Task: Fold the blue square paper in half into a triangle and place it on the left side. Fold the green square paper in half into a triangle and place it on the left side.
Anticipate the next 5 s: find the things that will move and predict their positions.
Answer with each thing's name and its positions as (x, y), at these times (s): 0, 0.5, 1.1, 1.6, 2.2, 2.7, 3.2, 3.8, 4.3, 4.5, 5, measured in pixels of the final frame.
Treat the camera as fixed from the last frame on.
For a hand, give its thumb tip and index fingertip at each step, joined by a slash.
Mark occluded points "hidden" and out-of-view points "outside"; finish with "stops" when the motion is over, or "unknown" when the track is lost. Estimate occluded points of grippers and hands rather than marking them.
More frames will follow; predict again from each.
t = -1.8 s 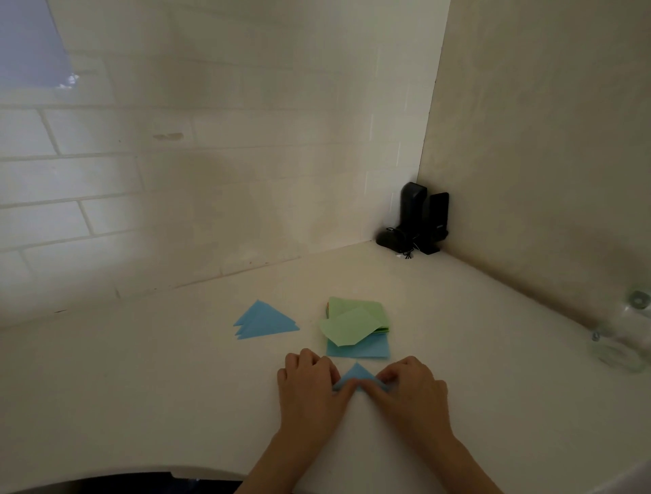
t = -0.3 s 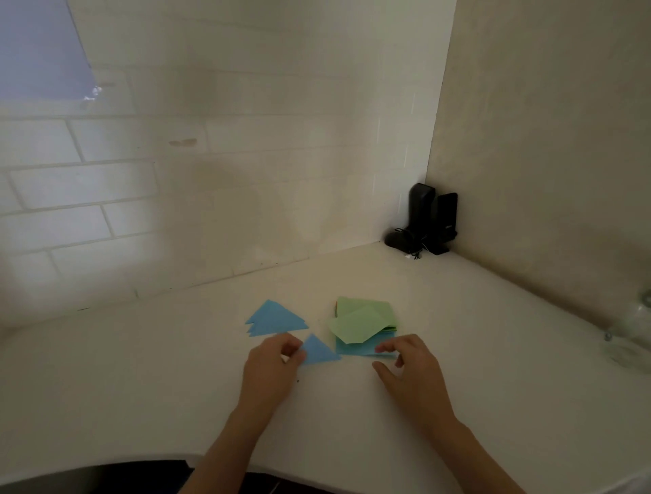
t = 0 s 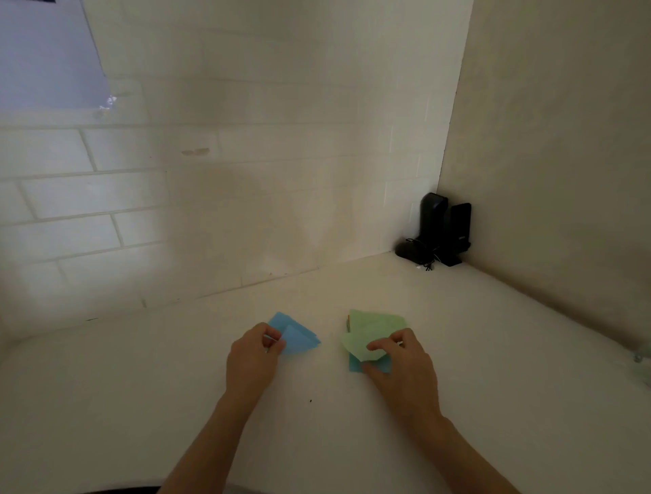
green paper sheet: (368, 342) (385, 363) (400, 382) (391, 381) (389, 384) (388, 393) (399, 395) (400, 389) (402, 392) (402, 393) (398, 403)
left hand: (282, 340)/(279, 338) (285, 339)/(280, 331) (390, 409)/(379, 399) (379, 402)/(373, 401) (368, 396)/(372, 388) (369, 421)/(384, 386) (382, 402)/(380, 400) (398, 394)/(376, 393) (384, 390)/(376, 384) (381, 387)/(384, 382) (402, 425)/(393, 421)
right hand: (366, 367)/(370, 352) (384, 393)/(388, 384) (389, 411)/(395, 410) (387, 394)/(397, 396) (392, 403)/(399, 395) (391, 391)/(401, 404) (403, 411)/(405, 413) (397, 400)/(411, 412) (411, 410)/(418, 387) (417, 410)/(409, 387) (408, 408)/(394, 392)

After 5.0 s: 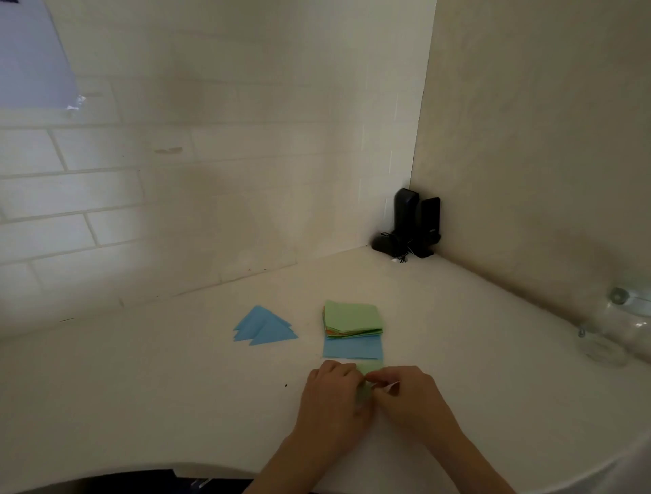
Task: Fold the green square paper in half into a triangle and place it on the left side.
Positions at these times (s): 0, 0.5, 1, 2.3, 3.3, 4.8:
green paper sheet: (366, 382) (349, 376) (348, 372) (352, 375) (277, 335) (276, 336)
green paper sheet: (353, 317) (353, 317) (353, 317) (353, 317) (347, 315) (382, 362)
left hand: (370, 402)/(362, 399) (337, 380)/(333, 380) (352, 367)/(335, 365) (339, 362)/(334, 364) (266, 334)/(261, 331) (370, 381)/(363, 383)
right hand: (376, 387)/(364, 373) (365, 376)/(361, 374) (353, 372)/(367, 379) (370, 377)/(374, 378) (335, 332)/(334, 334) (376, 382)/(377, 384)

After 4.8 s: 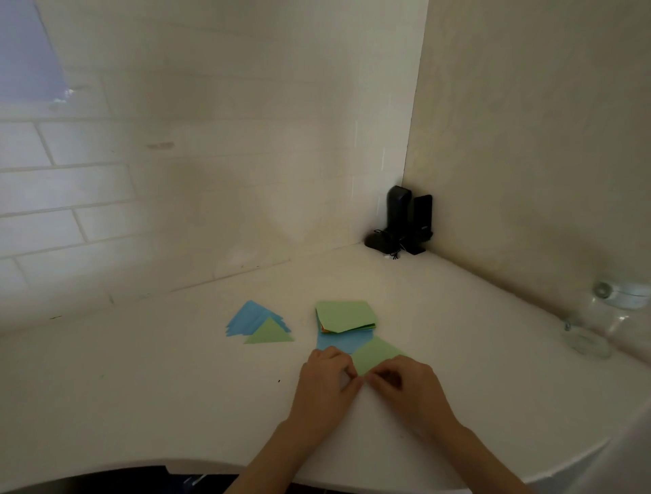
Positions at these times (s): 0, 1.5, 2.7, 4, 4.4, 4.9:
green paper sheet: (374, 356) (372, 370) (365, 362) (362, 376) (345, 373) (344, 365)
left hand: (362, 376)/(356, 378) (354, 385)/(362, 381) (364, 374)/(346, 364) (344, 388)/(353, 389) (330, 381)/(329, 379) (348, 371)/(329, 377)
right hand: (369, 377)/(369, 378) (378, 385)/(382, 388) (368, 379)/(387, 378) (369, 394)/(366, 362) (357, 380)/(358, 376) (348, 369)/(367, 376)

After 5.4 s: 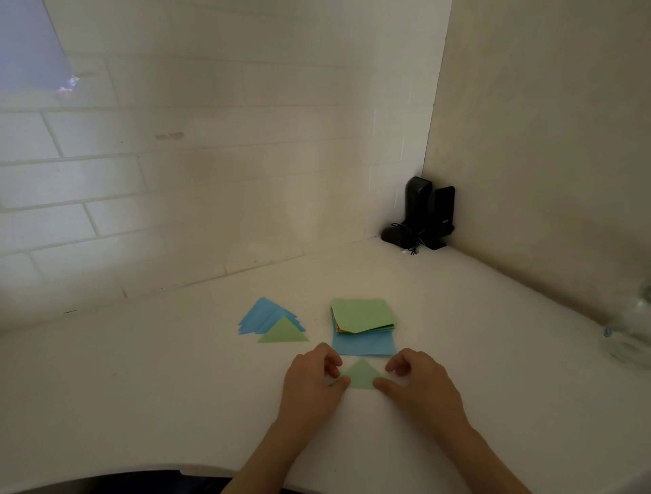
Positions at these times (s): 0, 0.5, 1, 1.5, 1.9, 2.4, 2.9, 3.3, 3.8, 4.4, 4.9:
green paper sheet: (362, 376) (362, 376) (365, 376) (290, 345) (289, 342) (293, 349) stops
green paper sheet: (362, 314) (362, 314) (362, 314) (358, 313) (360, 310) (357, 313) (373, 342) (388, 369) (387, 366) (380, 369) (381, 370)
left hand: (348, 377)/(341, 365) (325, 374)/(341, 366) (351, 367)/(355, 356) (277, 342)/(278, 337) (275, 343)/(276, 335) (283, 344)/(281, 334) (349, 366)/(353, 346) (372, 399)/(369, 383) (377, 383)/(368, 383) (366, 384)/(366, 375) (352, 392)/(369, 373)
right hand: (374, 379)/(387, 370) (391, 386)/(394, 377) (388, 381)/(393, 374) (351, 332)/(354, 311) (351, 335)/(350, 333) (351, 328)/(354, 333) (387, 357)/(388, 358) (389, 397)/(390, 403) (380, 391)/(383, 390) (377, 394)/(380, 378) (372, 387)/(381, 384)

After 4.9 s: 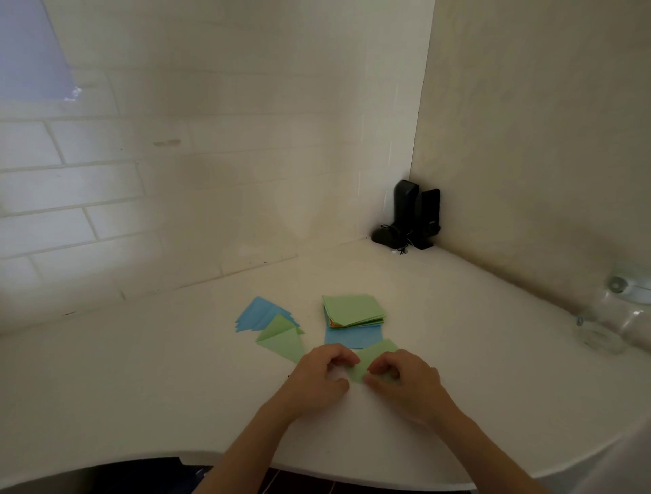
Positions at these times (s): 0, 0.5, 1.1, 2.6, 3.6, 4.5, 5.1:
green paper sheet: (370, 360) (367, 371) (379, 367) (386, 381) (358, 369) (357, 374) (361, 373)
left hand: (343, 382)/(359, 363) (350, 379)/(357, 374) (369, 378)/(369, 365) (408, 411)/(380, 394) (352, 371)/(337, 379) (324, 372)/(335, 366) (353, 367)/(352, 354)
right hand: (362, 376)/(370, 372) (374, 384)/(373, 384) (382, 389)/(394, 396) (407, 391)/(388, 373) (364, 372)/(378, 378) (379, 381)/(386, 376) (377, 378)/(386, 376)

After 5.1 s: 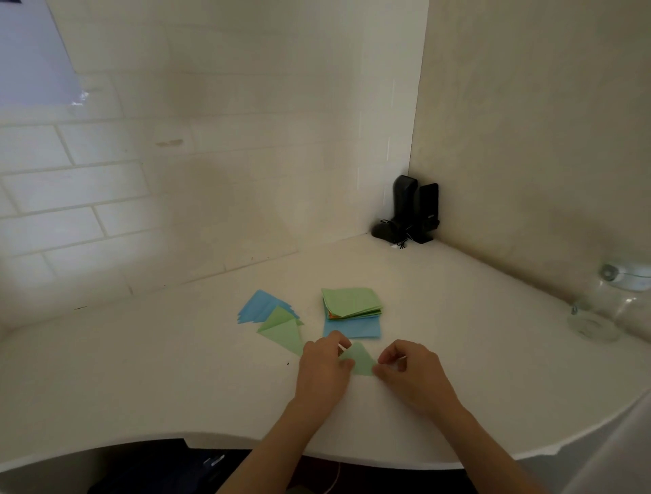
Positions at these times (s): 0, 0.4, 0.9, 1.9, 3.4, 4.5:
green paper sheet: (357, 361) (294, 333) (286, 339) stops
green paper sheet: (351, 300) (347, 301) (347, 300) (382, 339) (378, 358) (392, 366)
left hand: (350, 355)/(349, 343) (281, 323)/(285, 322) (273, 336)/(272, 327) (361, 364)/(367, 344) (356, 379)/(368, 363) (386, 382)/(376, 377)
right hand: (373, 365)/(381, 364) (354, 321)/(355, 312) (339, 314)/(339, 319) (380, 360)/(383, 360) (385, 383)/(385, 378) (403, 394)/(409, 397)

